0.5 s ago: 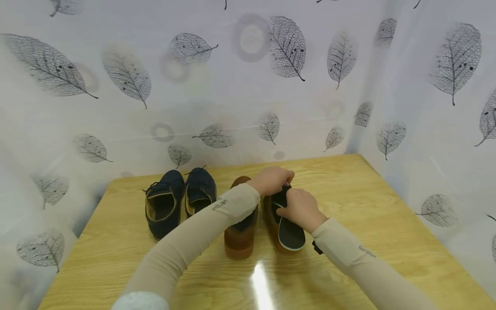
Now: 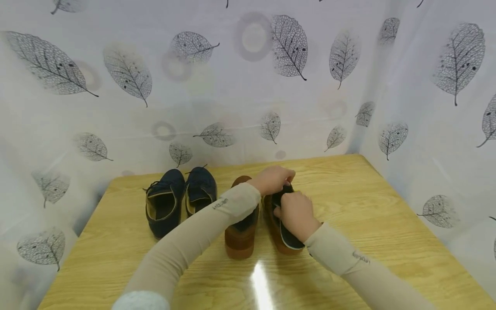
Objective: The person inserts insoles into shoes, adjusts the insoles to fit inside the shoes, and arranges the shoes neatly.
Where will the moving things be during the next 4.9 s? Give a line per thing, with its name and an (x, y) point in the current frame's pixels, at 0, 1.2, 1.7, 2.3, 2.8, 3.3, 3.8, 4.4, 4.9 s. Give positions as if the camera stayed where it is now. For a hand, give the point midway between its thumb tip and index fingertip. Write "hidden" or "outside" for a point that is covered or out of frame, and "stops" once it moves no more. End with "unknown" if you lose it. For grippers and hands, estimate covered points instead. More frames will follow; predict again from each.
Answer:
black insole with white edge: (288, 229) (288, 213) (287, 211) (284, 212) (281, 213) (278, 208) (279, 208) hidden hidden
right hand: (281, 211) (293, 225) (287, 218) (284, 211) (287, 205) (278, 218) (282, 215) (286, 215) unknown

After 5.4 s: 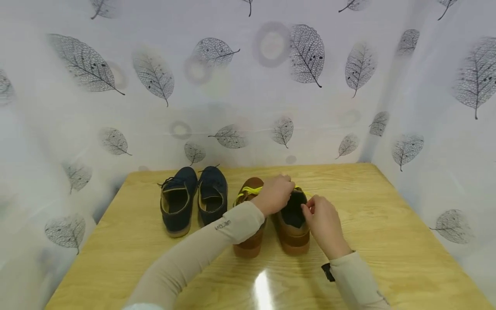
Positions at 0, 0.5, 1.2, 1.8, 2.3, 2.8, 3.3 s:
brown shoe with yellow laces: (250, 216) (250, 215) (247, 209) (248, 193) stops
brown shoe with yellow laces: (292, 217) (289, 214) (289, 214) (289, 214) (288, 214) (289, 213) (288, 205)
left hand: (291, 193) (241, 211) (237, 214) (240, 197) (253, 198) (284, 228) (284, 216)
right hand: (303, 209) (259, 227) (255, 222) (259, 198) (299, 205) (304, 220) (302, 210)

